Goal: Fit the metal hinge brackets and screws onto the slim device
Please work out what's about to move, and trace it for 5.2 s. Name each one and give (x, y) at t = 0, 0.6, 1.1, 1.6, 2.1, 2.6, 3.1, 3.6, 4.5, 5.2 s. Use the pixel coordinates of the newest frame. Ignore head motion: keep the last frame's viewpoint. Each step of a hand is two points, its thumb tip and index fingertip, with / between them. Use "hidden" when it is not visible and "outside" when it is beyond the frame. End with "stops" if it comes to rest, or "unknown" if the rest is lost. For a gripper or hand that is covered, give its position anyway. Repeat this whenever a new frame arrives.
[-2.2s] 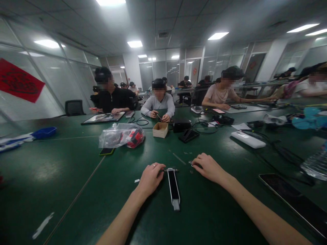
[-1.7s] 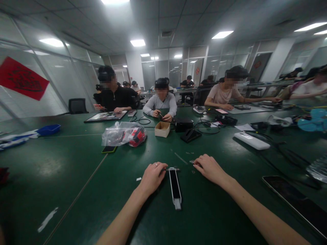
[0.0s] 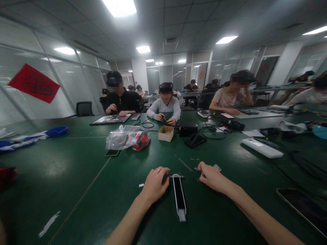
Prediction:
left hand: (167, 178)/(170, 172) (169, 178)/(172, 172) (178, 186)/(180, 186) (179, 187)/(182, 187) (169, 178)/(171, 176) (167, 178)/(169, 177) (169, 178)/(171, 177) (170, 178)/(173, 176) (169, 179)/(171, 173) (169, 179)/(171, 171)
right hand: (201, 177)/(198, 173) (197, 176)/(196, 179) (187, 186)/(187, 194) (186, 186)/(186, 195) (189, 178)/(189, 181) (187, 177)/(185, 176) (186, 176)/(184, 178) (185, 177)/(182, 178) (198, 168)/(196, 165) (212, 161)/(210, 161)

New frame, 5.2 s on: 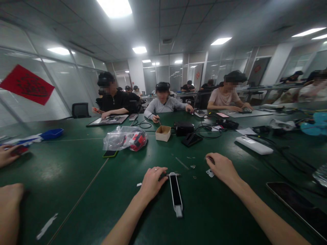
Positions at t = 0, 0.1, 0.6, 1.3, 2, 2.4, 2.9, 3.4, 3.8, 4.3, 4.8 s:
slim silver and black device: (175, 193) (175, 193) (175, 193) (176, 193) (176, 193) (177, 193) (179, 196) (180, 199) (177, 199) stops
metal hinge bracket: hidden (207, 159) (178, 178) (162, 173) (163, 177) (164, 177) (164, 179) (165, 183) (165, 182) (165, 181) hidden
left hand: (166, 177)/(168, 170) (166, 177)/(168, 170) (172, 177)/(172, 176) (161, 168)/(162, 167) (162, 171)/(163, 172) (163, 172)/(165, 172) (166, 176)/(165, 176) (164, 174)/(165, 177) (164, 173)/(166, 177) (164, 173)/(163, 174) (164, 174)/(162, 177)
right hand: (207, 159)/(205, 159) (203, 159)/(201, 159) (182, 182)/(181, 184) (183, 175)/(179, 172) (183, 177)/(179, 177) stops

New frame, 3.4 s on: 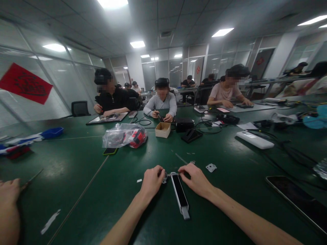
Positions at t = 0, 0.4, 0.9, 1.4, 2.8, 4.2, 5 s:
metal hinge bracket: (211, 167) (211, 167) (211, 167) (211, 167) (211, 167) (191, 170) (185, 174)
right hand: (182, 174)/(178, 173) (181, 174)/(177, 174) (181, 173)/(177, 173) (181, 173)/(177, 173) (182, 172)/(179, 172) (187, 172)/(186, 171) (181, 174)/(182, 175)

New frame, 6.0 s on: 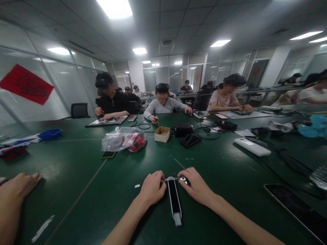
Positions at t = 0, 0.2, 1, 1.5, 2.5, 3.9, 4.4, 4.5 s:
right hand: (180, 180)/(179, 180) (180, 180)/(178, 179) (180, 179)/(178, 177) (181, 180)/(177, 176) (181, 183)/(178, 177) (186, 175)/(182, 171) (194, 170)/(191, 167) (194, 170)/(191, 168)

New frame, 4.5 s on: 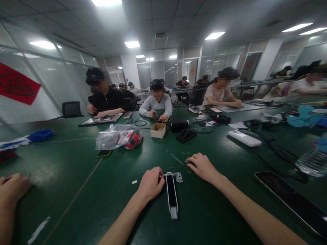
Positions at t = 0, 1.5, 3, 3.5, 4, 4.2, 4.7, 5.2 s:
right hand: (189, 164)/(187, 162) (178, 174)/(175, 175) stops

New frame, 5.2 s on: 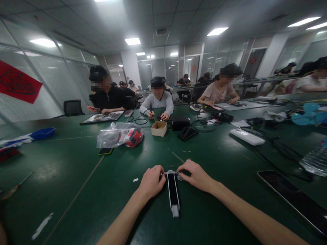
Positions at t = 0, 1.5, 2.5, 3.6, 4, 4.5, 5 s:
right hand: (180, 174)/(177, 173) (185, 170)/(179, 171) (189, 167)/(182, 168) (190, 161)/(187, 161) (185, 166)/(184, 167) (184, 171)/(181, 172) (185, 169)/(181, 171)

